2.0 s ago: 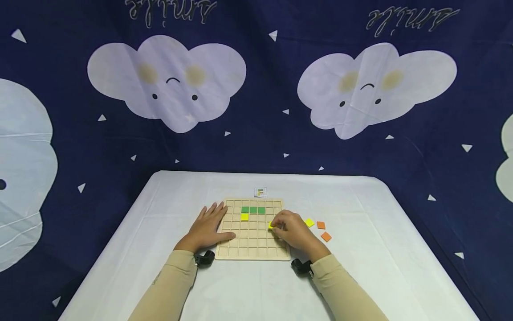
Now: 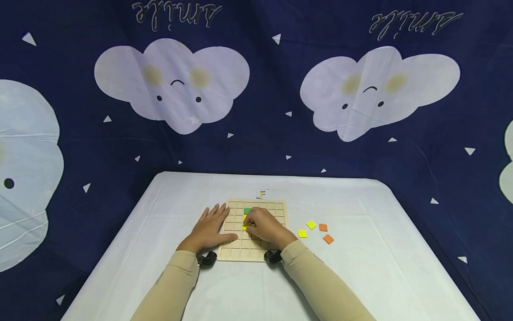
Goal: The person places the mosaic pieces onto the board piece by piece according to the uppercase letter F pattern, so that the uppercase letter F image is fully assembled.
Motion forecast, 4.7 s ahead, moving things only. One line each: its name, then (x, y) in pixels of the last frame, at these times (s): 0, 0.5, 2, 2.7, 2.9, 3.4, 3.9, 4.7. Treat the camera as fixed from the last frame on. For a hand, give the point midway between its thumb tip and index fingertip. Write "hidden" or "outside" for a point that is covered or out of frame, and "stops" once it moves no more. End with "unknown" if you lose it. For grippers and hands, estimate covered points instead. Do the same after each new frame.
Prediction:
yellow square mosaic tile: (302, 234) (302, 234) (302, 234) (302, 234) (302, 235) (301, 233) (296, 232) (272, 231)
right hand: (246, 227) (247, 228) (303, 227) (304, 235) (305, 235) (303, 234) (298, 233) (273, 232)

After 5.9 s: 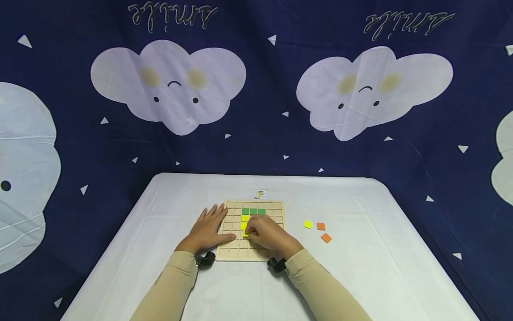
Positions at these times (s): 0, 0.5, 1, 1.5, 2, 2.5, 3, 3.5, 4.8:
yellow square mosaic tile: (308, 225) (308, 225) (308, 225) (308, 225) (308, 225) (308, 225) (308, 225) (307, 224) (277, 225)
right hand: (247, 237) (244, 237) (244, 238) (248, 236) (279, 224) (306, 220) (311, 226) (308, 225) (278, 227)

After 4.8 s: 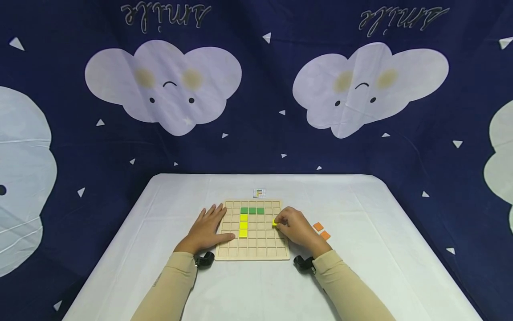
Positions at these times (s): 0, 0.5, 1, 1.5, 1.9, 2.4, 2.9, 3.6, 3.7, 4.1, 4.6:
yellow square mosaic tile: (275, 224) (259, 232) (249, 239) (243, 243) stops
right hand: (277, 226) (261, 232) (251, 239) (245, 243) (243, 245) (242, 246) (254, 238) (289, 226) (293, 225) (312, 225) (314, 230)

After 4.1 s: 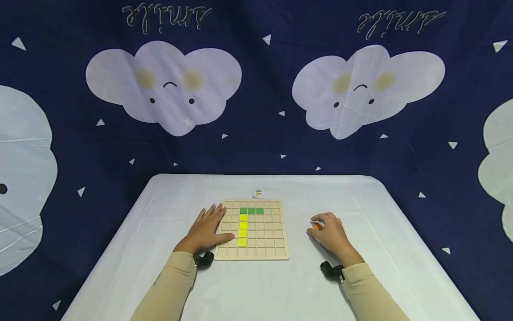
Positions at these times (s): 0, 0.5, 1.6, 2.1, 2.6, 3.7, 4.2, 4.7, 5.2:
orange square mosaic tile: (317, 226) (314, 228) (314, 229) (314, 229) (309, 228) (260, 225) (251, 225) stops
right hand: (311, 225) (313, 230) (314, 229) (314, 229) (309, 227) (259, 226) (250, 227) stops

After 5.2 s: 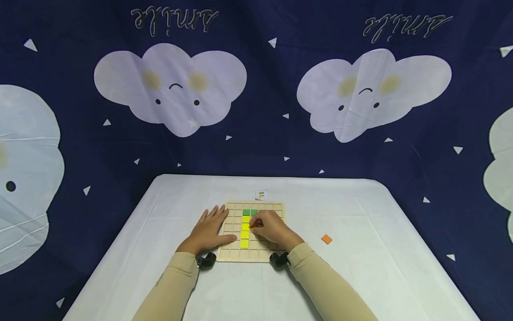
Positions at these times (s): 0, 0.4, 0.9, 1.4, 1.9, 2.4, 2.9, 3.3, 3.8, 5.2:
orange square mosaic tile: (327, 239) (327, 239) (327, 239) (327, 239) (326, 238) (327, 237) (327, 236) (326, 235) (320, 233) (265, 226)
right hand: (252, 229) (261, 225) (301, 219) (323, 229) (325, 236) (326, 237) (326, 237) (326, 236) (320, 233) (264, 229)

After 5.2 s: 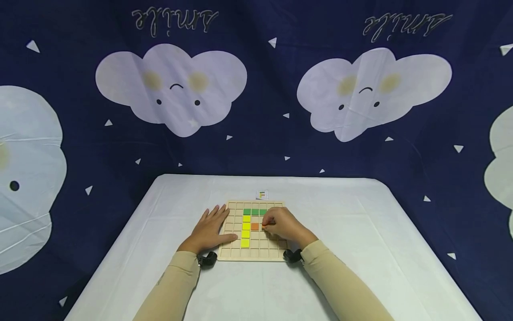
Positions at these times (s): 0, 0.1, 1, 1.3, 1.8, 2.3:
right hand: (264, 228) (263, 228) (263, 229) (265, 228) (279, 225) (300, 221)

